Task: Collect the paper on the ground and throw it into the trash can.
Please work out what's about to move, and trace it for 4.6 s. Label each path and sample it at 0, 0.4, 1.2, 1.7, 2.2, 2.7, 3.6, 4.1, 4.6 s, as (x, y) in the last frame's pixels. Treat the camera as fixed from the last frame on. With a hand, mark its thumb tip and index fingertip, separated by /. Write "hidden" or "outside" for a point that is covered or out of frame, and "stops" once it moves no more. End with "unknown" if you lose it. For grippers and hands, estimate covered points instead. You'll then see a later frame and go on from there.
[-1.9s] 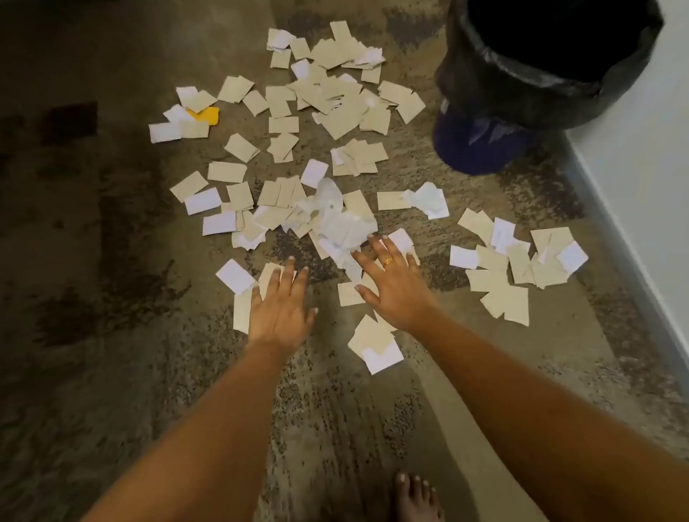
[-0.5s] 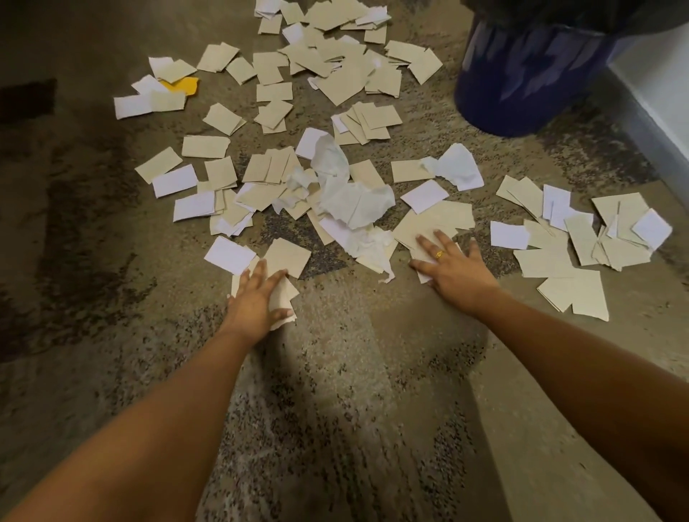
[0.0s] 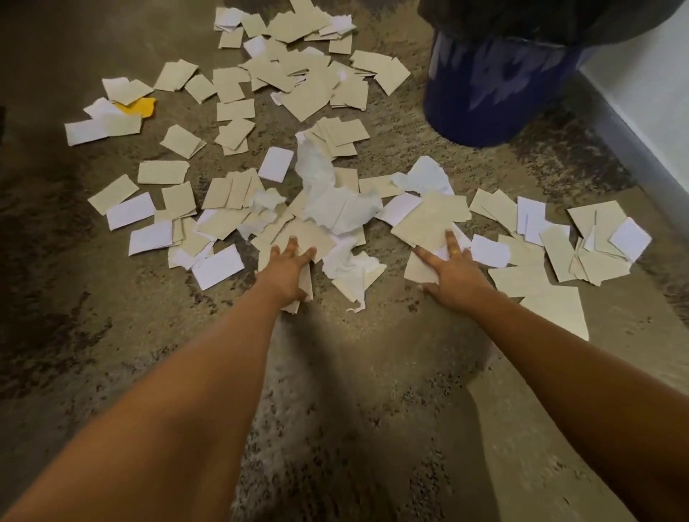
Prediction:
bunch of beige and white paper scraps: (355, 269) (360, 260) (354, 261) (357, 261) (359, 261) (353, 254) (345, 244) (342, 245) (369, 136)
left hand: (306, 296)/(311, 243) (312, 292)/(319, 221) (320, 283)/(321, 218) (318, 285)/(319, 220) (314, 291)/(316, 223) (316, 273)/(309, 228) (336, 259)/(281, 250) (334, 253)/(318, 244) (371, 148)/(347, 133)
right hand: (417, 282)/(415, 243) (402, 277)/(407, 227) (409, 279)/(413, 224) (407, 278)/(410, 224) (406, 276)/(405, 226) (404, 255)/(420, 208) (352, 262)/(368, 220) (348, 262)/(351, 238) (392, 164)/(397, 131)

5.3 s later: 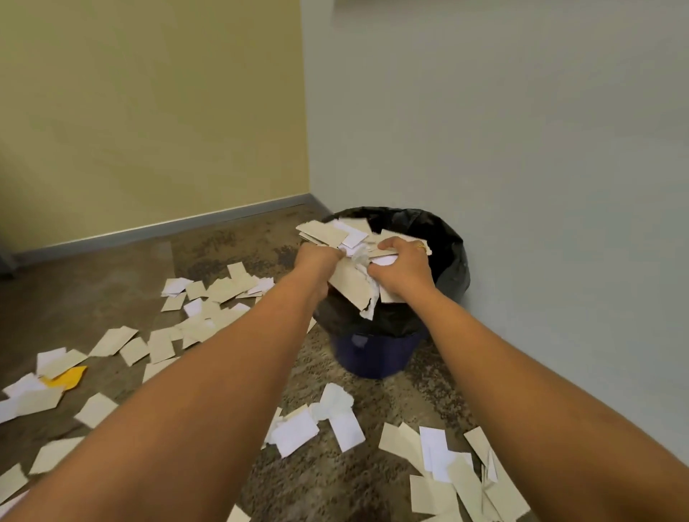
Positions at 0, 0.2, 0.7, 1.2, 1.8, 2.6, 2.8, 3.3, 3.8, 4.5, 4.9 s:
bunch of beige and white paper scraps: (358, 258) (364, 272) hidden hidden hidden hidden hidden hidden hidden hidden hidden
bunch of beige and white paper scraps: (458, 474) (458, 474) (458, 474) (458, 474) (463, 479) (446, 493) (440, 493) (434, 485) (432, 475) (357, 424) (344, 273)
left hand: (347, 253)/(335, 252) (347, 257)/(339, 256) (351, 234)/(345, 243) (317, 361)/(320, 358) outside/(398, 465) outside/(414, 478) outside/(424, 450) outside/(419, 463) (403, 494)/(411, 488) (297, 407)/(311, 376) (271, 256)/(287, 235)
right hand: (366, 262)/(378, 242) (376, 258)/(395, 248) (386, 247)/(394, 243) (388, 358)/(384, 354) (467, 494)/(487, 461) outside/(458, 475) outside/(450, 480) outside/(449, 469) (462, 506)/(445, 471) (386, 455)/(360, 412) (368, 311)/(338, 269)

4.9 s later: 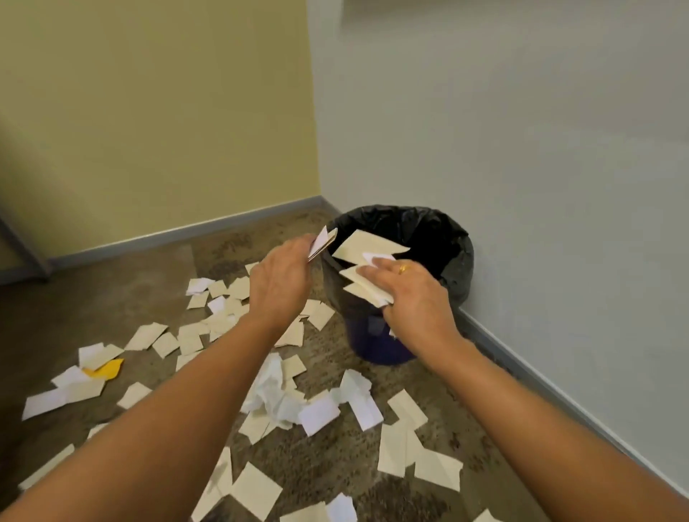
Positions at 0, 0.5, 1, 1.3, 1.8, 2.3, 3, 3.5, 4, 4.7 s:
bunch of beige and white paper scraps: (364, 262) (394, 246) hidden hidden hidden hidden hidden hidden hidden hidden
crumpled white tissue with paper scraps: (271, 393) (271, 393) (271, 393) (271, 393) (271, 393) (271, 393) (271, 393) (255, 416) (263, 470) (262, 481)
handful of beige and white paper pieces: (415, 452) (415, 452) (415, 452) (415, 452) (415, 452) (415, 452) (376, 451) (365, 434) (377, 465) (412, 494)
left hand: (301, 248)/(313, 230) (365, 248)/(371, 234) (378, 258)/(362, 234) (377, 279)/(366, 260) (346, 465)/(320, 429) outside/(326, 478) (322, 466)/(301, 427) (324, 460)/(310, 404) outside/(296, 451) (276, 498)/(293, 466)
right hand: (387, 293)/(360, 258) (412, 259)/(400, 246) (386, 259)/(408, 243) (406, 260)/(407, 264) (414, 468)/(428, 446) (453, 502)/(500, 502) (376, 428)/(393, 404) (331, 411)/(357, 373) (340, 470)/(338, 432) (391, 507)/(375, 465)

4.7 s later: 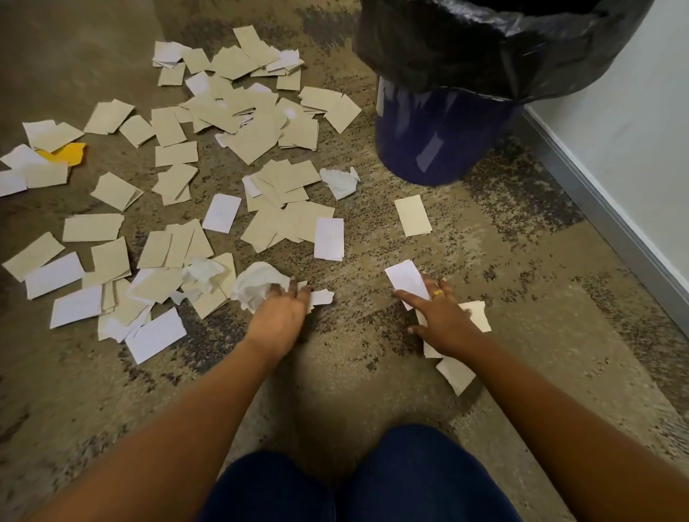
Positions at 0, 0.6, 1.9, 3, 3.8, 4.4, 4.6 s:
crumpled white tissue with paper scraps: (271, 288) (287, 268) (311, 296) (319, 296) outside (470, 14) hidden
handful of beige and white paper pieces: (436, 317) (435, 322) (434, 328) (433, 317) outside (518, 18) hidden
left hand: (287, 305)/(304, 279) (279, 319)/(321, 297) (340, 353)/(328, 276) (315, 295)/(320, 273) outside outside outside
right hand: (408, 324)/(395, 286) (413, 328)/(424, 281) (421, 363)/(398, 288) (414, 315)/(410, 297) outside outside outside

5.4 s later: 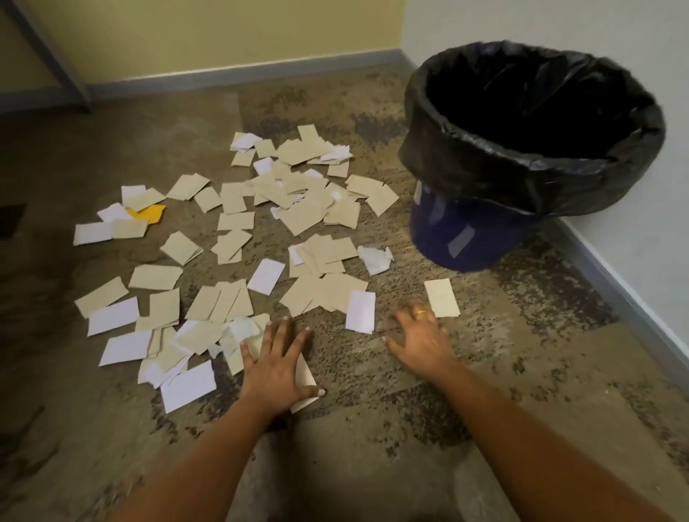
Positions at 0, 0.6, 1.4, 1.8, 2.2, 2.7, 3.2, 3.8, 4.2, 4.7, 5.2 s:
bunch of beige paper scraps and tissue: (321, 285) (321, 285) (301, 305) (294, 320) (297, 327) (287, 326) (294, 321) (325, 280) (433, 75) (525, 96) (545, 105)
left hand: (327, 385)/(305, 321) (310, 342)/(265, 300) (303, 331)/(267, 301) (311, 345)/(278, 310) (309, 349)/(289, 311) (282, 358)/(251, 291) (257, 334)/(264, 319) (248, 291)/(269, 271) (329, 100)/(354, 96) (504, 84)/(512, 37) (568, 102)/(540, 43)
right hand: (382, 333)/(389, 306) (361, 314)/(383, 282) (297, 286)/(309, 242) (309, 347)/(298, 294) (311, 346)/(303, 317) (321, 337)/(304, 315) (342, 336)/(315, 313) (388, 289)/(365, 264) (532, 76)/(530, 24) (550, 88)/(603, 8) (575, 98)/(574, 71)

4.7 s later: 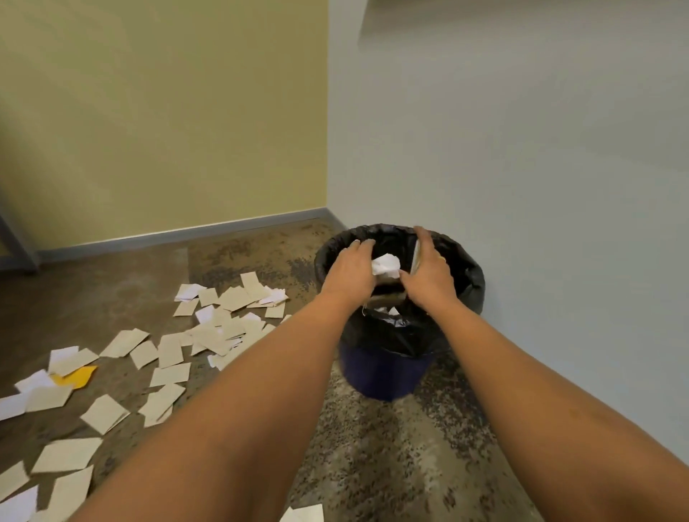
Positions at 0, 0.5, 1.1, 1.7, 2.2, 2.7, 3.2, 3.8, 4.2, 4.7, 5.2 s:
bunch of beige paper scraps and tissue: (388, 271) (402, 276) hidden hidden hidden hidden hidden hidden hidden hidden hidden
bunch of beige and white paper scraps: outside outside outside outside (181, 517) (178, 494) (186, 489) (197, 487) (197, 489) (196, 491) (195, 506)
left hand: (367, 269)/(369, 239) (410, 278)/(387, 241) (349, 326)/(342, 296) outside outside/(159, 499) (112, 490)/(68, 479) (180, 494)/(149, 469) (195, 521)/(174, 479) (167, 520)/(173, 481) outside/(175, 495) outside/(175, 510)
right hand: (398, 269)/(415, 226) (415, 275)/(412, 256) (365, 314)/(353, 298) outside/(324, 500) outside/(260, 466) (252, 483)/(278, 441) (250, 483)/(276, 442) (216, 509)/(229, 451) (244, 484)/(226, 459) (268, 469)/(245, 450) (240, 505)/(233, 452)

